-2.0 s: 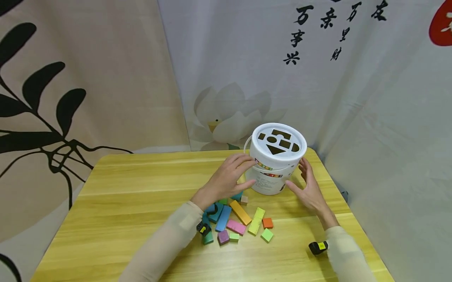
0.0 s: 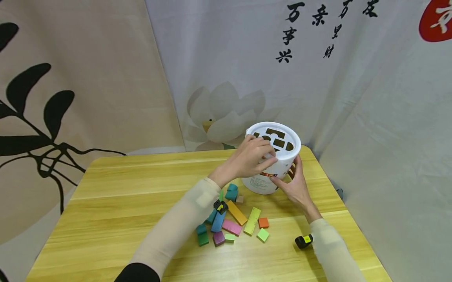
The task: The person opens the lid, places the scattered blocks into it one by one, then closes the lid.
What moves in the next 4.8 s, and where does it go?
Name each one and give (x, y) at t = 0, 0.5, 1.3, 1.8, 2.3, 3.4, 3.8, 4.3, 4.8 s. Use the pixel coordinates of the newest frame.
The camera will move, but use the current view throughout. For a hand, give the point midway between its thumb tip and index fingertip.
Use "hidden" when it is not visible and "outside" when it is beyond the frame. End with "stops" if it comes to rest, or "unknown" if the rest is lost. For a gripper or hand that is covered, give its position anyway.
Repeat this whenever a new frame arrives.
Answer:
white plastic bucket: (268, 165) (268, 165) (264, 165) (258, 158) (235, 154) (167, 172) (154, 182) (155, 188) (157, 188)
white shape-sorter lid: (274, 140) (274, 140) (267, 138) (262, 133) (236, 128) (161, 143) (147, 155) (149, 163) (150, 163)
left hand: (272, 160) (274, 156) (286, 152) (285, 152) (259, 148) (185, 158) (171, 167) (171, 175) (165, 181)
right hand: (279, 164) (278, 164) (276, 162) (270, 159) (248, 155) (185, 166) (173, 174) (172, 179) (173, 180)

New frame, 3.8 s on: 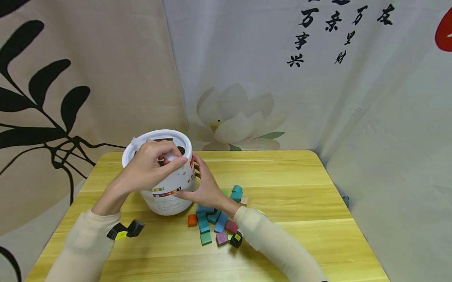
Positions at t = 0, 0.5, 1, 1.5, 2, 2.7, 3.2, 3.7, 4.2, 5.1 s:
white plastic bucket: (162, 179) (163, 184) (164, 185) (164, 185) (164, 185) (163, 186) (163, 186) (163, 186) (164, 186) (167, 194)
white shape-sorter lid: (157, 152) (158, 159) (159, 160) (159, 161) (159, 161) (159, 161) (159, 161) (159, 161) (159, 161) (160, 168)
left hand: (180, 164) (179, 172) (174, 178) (160, 193) (157, 203) (161, 210) (162, 209) (161, 208) (161, 207) (166, 217)
right hand: (180, 172) (179, 177) (180, 178) (181, 178) (181, 179) (198, 169) (190, 163) (163, 181) (159, 187) (160, 195)

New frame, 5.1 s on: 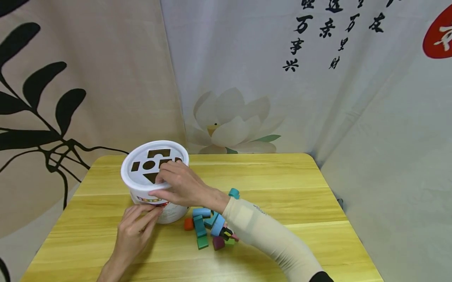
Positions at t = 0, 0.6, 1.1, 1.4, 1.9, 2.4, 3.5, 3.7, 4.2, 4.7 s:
white shape-sorter lid: (155, 164) (154, 152) (182, 134) (206, 141) (236, 153) (265, 163) (294, 176) stops
left hand: (157, 211) (157, 211) (158, 213) (149, 204) (157, 187) (160, 190) (155, 193) stops
right hand: (152, 190) (154, 178) (186, 154) (207, 160) (235, 170) (262, 179) (284, 187) stops

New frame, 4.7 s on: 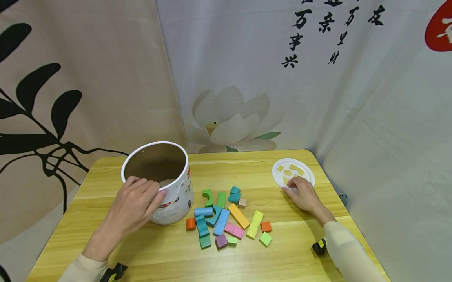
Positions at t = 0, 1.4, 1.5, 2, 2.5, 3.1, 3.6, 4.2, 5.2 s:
teal triangular block: (233, 198) (233, 198) (233, 198) (233, 198) (233, 198) (234, 194) (230, 185) (212, 164) (169, 156)
right hand: (282, 187) (237, 194) (235, 194) (230, 198) (230, 200) (232, 196) (229, 185) (210, 164) (168, 156)

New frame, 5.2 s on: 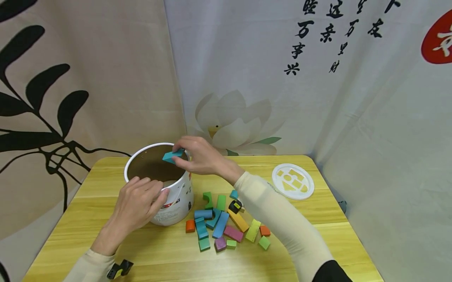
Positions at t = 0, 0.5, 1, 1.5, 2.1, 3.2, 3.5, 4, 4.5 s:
teal triangular block: (172, 157) (168, 183) hidden hidden hidden hidden hidden hidden hidden
right hand: (171, 157) (159, 161) (160, 158) (174, 159) (211, 171) (225, 192) (227, 195) (228, 197) (229, 193)

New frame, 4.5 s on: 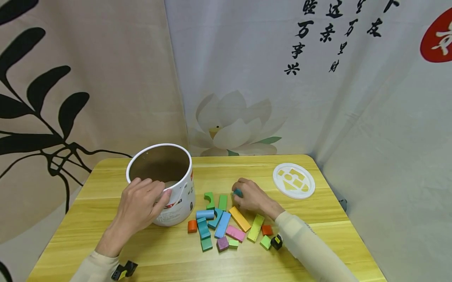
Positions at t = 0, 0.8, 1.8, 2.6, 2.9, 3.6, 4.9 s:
small teal block: (238, 193) (235, 174) (201, 154) (171, 156) (167, 158) hidden hidden
right hand: (230, 193) (228, 175) (195, 156) (164, 158) (159, 160) (152, 161) (201, 166)

